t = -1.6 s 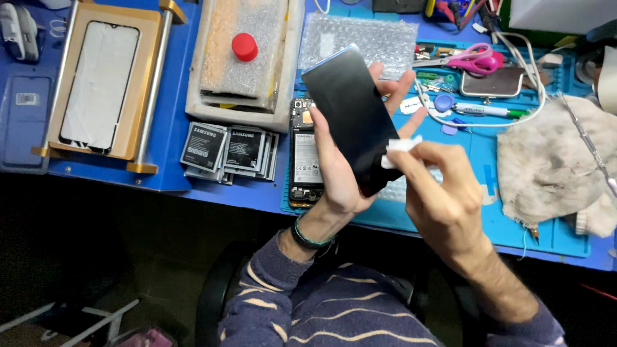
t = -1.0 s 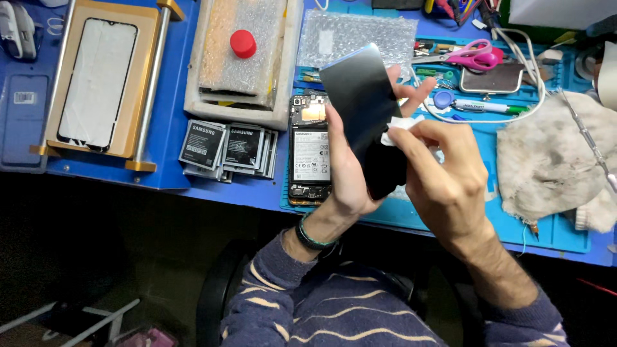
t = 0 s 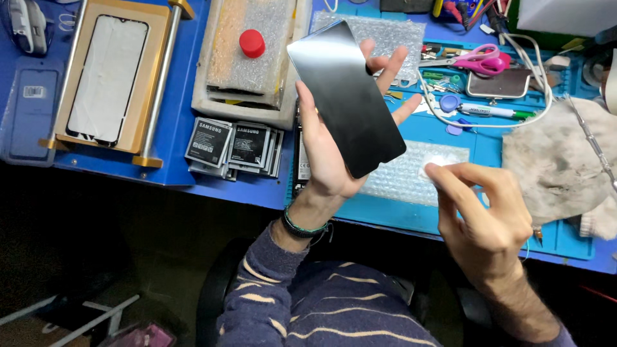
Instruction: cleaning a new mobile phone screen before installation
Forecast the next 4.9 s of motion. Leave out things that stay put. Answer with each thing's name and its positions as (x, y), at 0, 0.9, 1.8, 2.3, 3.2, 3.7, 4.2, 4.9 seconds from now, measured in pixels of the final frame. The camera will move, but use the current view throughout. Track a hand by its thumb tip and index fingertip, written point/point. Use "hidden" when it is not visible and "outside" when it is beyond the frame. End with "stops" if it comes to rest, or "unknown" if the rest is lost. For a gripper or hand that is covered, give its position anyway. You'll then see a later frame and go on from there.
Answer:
small white cleaning wipe: (433, 167) (432, 151) (411, 139) (413, 135) (410, 134) (406, 145) (412, 139) (416, 144)
left hand: (301, 79)/(372, 41) (310, 94)/(384, 73) (307, 106)/(377, 78) (312, 110)/(384, 81) (310, 113)/(381, 78) (307, 109)/(376, 75) (314, 105)/(382, 78) (309, 102)/(376, 74)
right hand: (445, 165)/(430, 163) (447, 147)/(447, 141) (435, 136)/(424, 132) (426, 145)/(407, 140) (422, 146)/(406, 139) (420, 151)/(404, 142) (422, 150)/(405, 143) (436, 147)/(420, 145)

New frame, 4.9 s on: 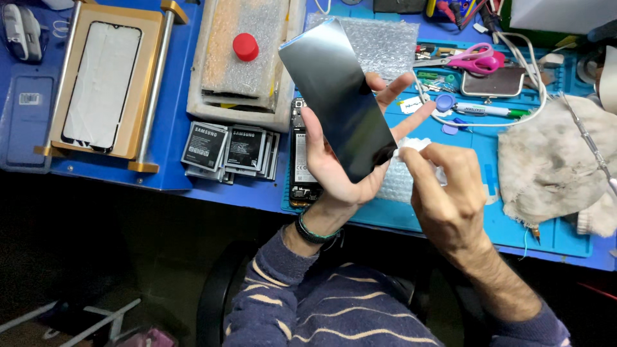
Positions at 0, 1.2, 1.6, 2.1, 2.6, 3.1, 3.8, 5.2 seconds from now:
small white cleaning wipe: (412, 147) (407, 146) (398, 145) (434, 128) (404, 147) (411, 137) (402, 147) (402, 145)
left hand: (305, 107)/(370, 79) (305, 114)/(375, 86) (305, 113)/(374, 88) (307, 105)/(369, 83) (311, 102)/(376, 86) (311, 106)/(376, 85) (313, 106)/(381, 87) (308, 104)/(369, 85)
right hand: (432, 149)/(416, 148) (419, 150)/(399, 145) (413, 150)/(399, 143) (441, 142)/(430, 141) (406, 155)/(398, 153) (403, 156)/(394, 154) (400, 162)/(391, 154) (418, 156)/(402, 151)

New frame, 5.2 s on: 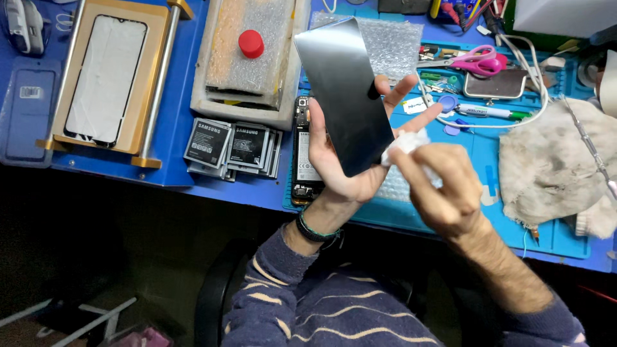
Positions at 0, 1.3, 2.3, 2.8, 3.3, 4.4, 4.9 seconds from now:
black phone screen panel: (345, 95) (361, 99) (364, 103) (381, 110) (360, 108) (391, 127) (389, 141)
small white cleaning wipe: (406, 145) (384, 144) (367, 156) (374, 138) (381, 185) (386, 118) (386, 120)
left hand: (313, 103)/(375, 84) (332, 106)/(406, 84) (335, 106)/(383, 69) (330, 104)/(384, 69) (335, 102)/(389, 73) (340, 109)/(418, 97) (351, 120)/(420, 115)
right hand: (422, 155)/(406, 150) (385, 173)/(375, 162) (379, 165)/(361, 158) (380, 179)/(362, 170) (405, 188)/(388, 186) (392, 164)/(378, 161) (405, 129)/(390, 127)

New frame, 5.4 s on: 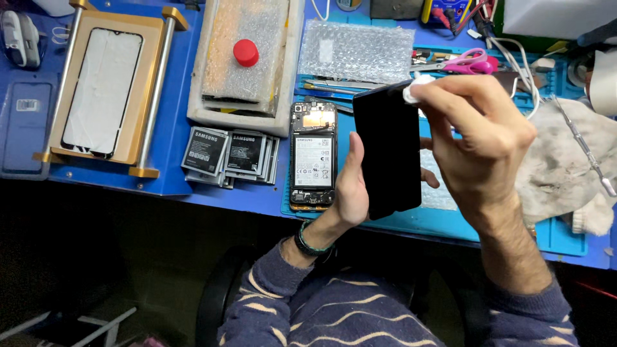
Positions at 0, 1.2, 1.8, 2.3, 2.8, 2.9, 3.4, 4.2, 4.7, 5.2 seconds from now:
black phone screen panel: (388, 149) (377, 142) (420, 160) (454, 156) (451, 155) (446, 158) (438, 158) (439, 157) (438, 160) (419, 168)
small white cleaning wipe: (416, 89) (460, 122) (441, 164) (473, 166) (471, 164) (466, 166) (458, 166) (457, 166) (458, 169) (441, 176)
left hand: (355, 130)/(426, 128) (351, 116)/(406, 92) (404, 147)/(421, 122) (100, 207)/(68, 193) (82, 216)/(57, 199) (92, 210)/(63, 201) (107, 206)/(83, 187) (83, 216)/(77, 186) (115, 249)/(77, 235) (369, 123)/(414, 110)
right hand: (437, 100)/(419, 101) (491, 133)/(495, 130) (473, 147)/(472, 141) (483, 155)/(485, 148) (473, 152)/(475, 144) (474, 154)/(476, 146) (467, 154)/(470, 144) (465, 153)/(468, 145) (462, 156)/(465, 147) (432, 163)/(434, 156)

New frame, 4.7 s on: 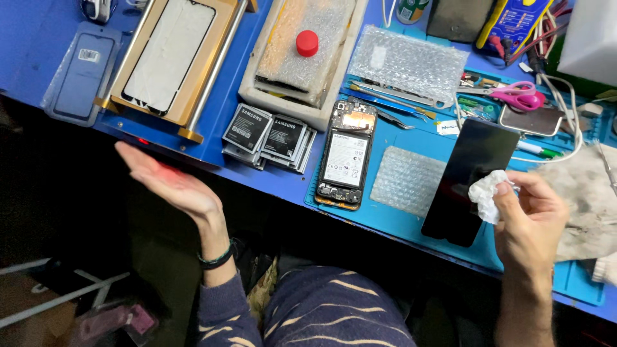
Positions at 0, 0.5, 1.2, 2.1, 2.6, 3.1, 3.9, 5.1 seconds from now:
black phone screen panel: (469, 182) (452, 185) (442, 169) (446, 178) (443, 181) (446, 182) (441, 182) (418, 162)
small white cleaning wipe: (489, 195) (473, 197) (510, 188) (437, 138) (450, 130) (449, 128) (443, 124) (497, 140)
left hand: (156, 201)/(126, 180) (417, 130)/(463, 126) (418, 117)/(483, 137) (428, 137)/(465, 119) (433, 136)/(465, 105) (437, 137)/(458, 100) (424, 140)/(444, 102) (401, 122)/(430, 90)
right hand: (496, 182)/(500, 174) (467, 183)/(469, 176) (492, 196)/(489, 189) (444, 140)/(452, 137) (470, 139)/(462, 133) (471, 129)/(465, 123) (469, 124)/(463, 121) (467, 157)/(458, 150)

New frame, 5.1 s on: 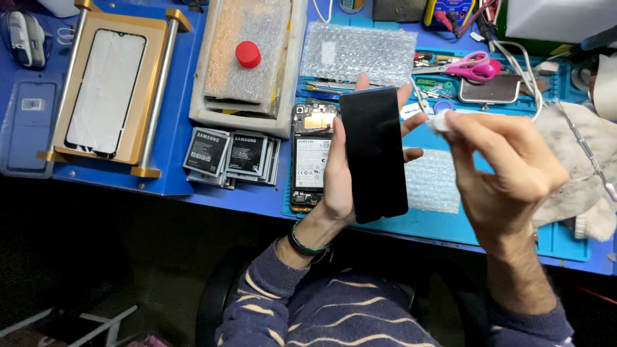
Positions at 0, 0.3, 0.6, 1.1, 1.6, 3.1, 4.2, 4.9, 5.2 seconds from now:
black phone screen panel: (374, 154) (384, 155) (381, 153) (394, 166) (375, 139) (355, 107) (347, 108) (359, 117) (367, 123)
small white cleaning wipe: (441, 121) (378, 139) (373, 156) (389, 107) (371, 149) (381, 162) (375, 171) (390, 155) (387, 156)
left hand: (345, 119)/(374, 79) (365, 132)/(402, 95) (369, 123)/(408, 91) (346, 112)/(405, 93) (328, 98)/(354, 61) (322, 99)/(379, 66) (304, 99)/(353, 67) (326, 113)/(380, 72) (337, 114)/(400, 73)
right hand: (417, 142)/(405, 138) (391, 125)/(382, 117) (395, 124)/(388, 115) (390, 174)/(368, 170) (379, 186)/(359, 181) (387, 186)/(369, 174) (399, 177)/(382, 171) (403, 182)/(383, 167) (402, 173)/(381, 161)

